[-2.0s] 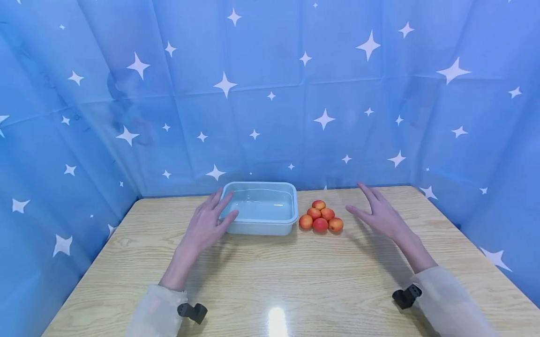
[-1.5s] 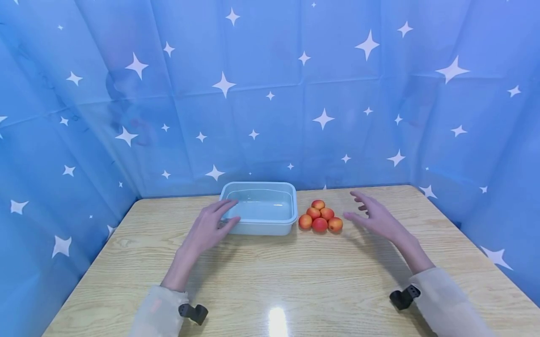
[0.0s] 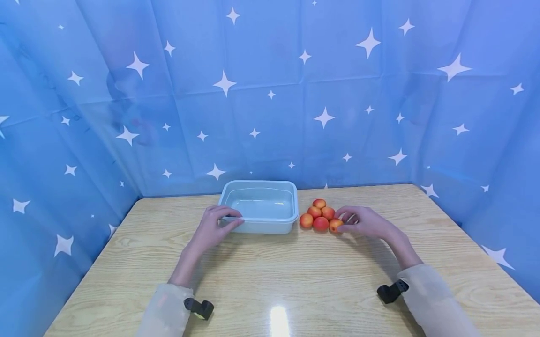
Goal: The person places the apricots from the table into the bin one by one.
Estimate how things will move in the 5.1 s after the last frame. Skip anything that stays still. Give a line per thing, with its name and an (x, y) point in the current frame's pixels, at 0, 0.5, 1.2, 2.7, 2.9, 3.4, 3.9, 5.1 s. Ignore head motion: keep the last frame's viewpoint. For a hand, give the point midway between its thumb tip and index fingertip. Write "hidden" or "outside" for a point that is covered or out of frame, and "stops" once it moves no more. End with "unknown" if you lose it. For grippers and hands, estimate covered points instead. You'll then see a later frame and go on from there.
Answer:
orange apricot: (336, 226) (337, 225) (336, 213) (308, 195) (303, 197) (297, 200) (286, 207) hidden
right hand: (343, 225) (343, 225) (343, 212) (315, 196) (311, 198) (304, 201) (300, 204) (308, 203)

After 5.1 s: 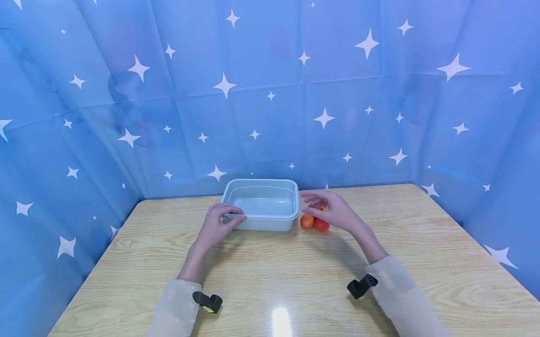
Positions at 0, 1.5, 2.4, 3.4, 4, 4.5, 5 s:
red apricot: (321, 224) (321, 224) (322, 228) (320, 214) (316, 203) (312, 200) (306, 200)
right hand: (309, 203) (325, 220) (327, 229) (325, 212) (321, 204) (317, 202) (312, 200)

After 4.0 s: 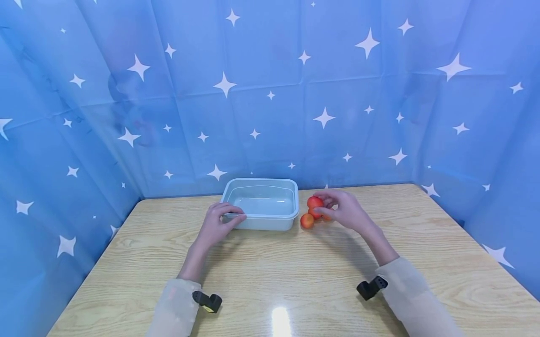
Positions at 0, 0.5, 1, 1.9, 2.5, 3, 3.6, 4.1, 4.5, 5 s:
red apricot: (316, 203) (312, 200) (306, 199) (296, 202) (271, 213) (271, 213) hidden hidden hidden hidden
right hand: (320, 204) (317, 202) (311, 200) (301, 204) (300, 205) (303, 205) (308, 205) (311, 207) (312, 211) (311, 218)

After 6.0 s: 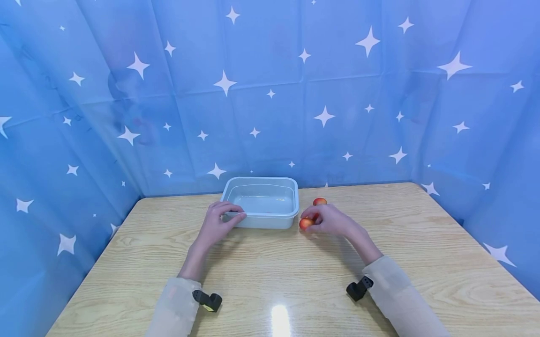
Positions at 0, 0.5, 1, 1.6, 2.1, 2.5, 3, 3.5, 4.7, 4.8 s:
orange-red apricot: (306, 225) (306, 217) (307, 202) (302, 196) (295, 197) (291, 199) (281, 213) hidden hidden hidden
right hand: (311, 227) (311, 220) (312, 204) (307, 198) (301, 199) (297, 201) (300, 200) (307, 198) (319, 196) (321, 196)

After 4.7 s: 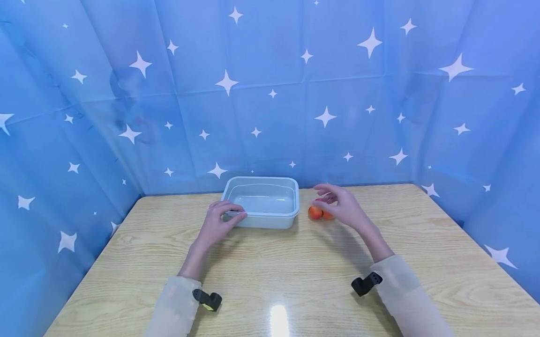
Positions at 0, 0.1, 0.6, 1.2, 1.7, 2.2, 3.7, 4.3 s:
orange-red apricot: (328, 214) (328, 214) (328, 214) (328, 214) (328, 214) (330, 214) (322, 198) (314, 193)
right hand: (320, 196) (322, 197) (328, 200) (330, 207) (332, 213) (334, 214) (327, 199) (319, 194)

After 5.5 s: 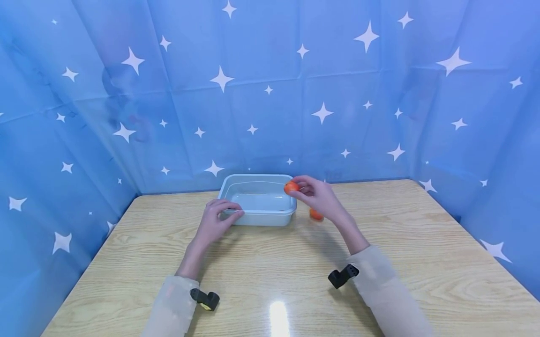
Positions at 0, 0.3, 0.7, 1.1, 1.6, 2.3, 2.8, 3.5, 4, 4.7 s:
orange-red apricot: (291, 188) (286, 192) (281, 196) (242, 200) stops
right hand: (297, 189) (290, 193) (286, 197) (286, 199) (294, 195) (306, 193) (312, 198) (319, 200) (320, 202) (318, 207)

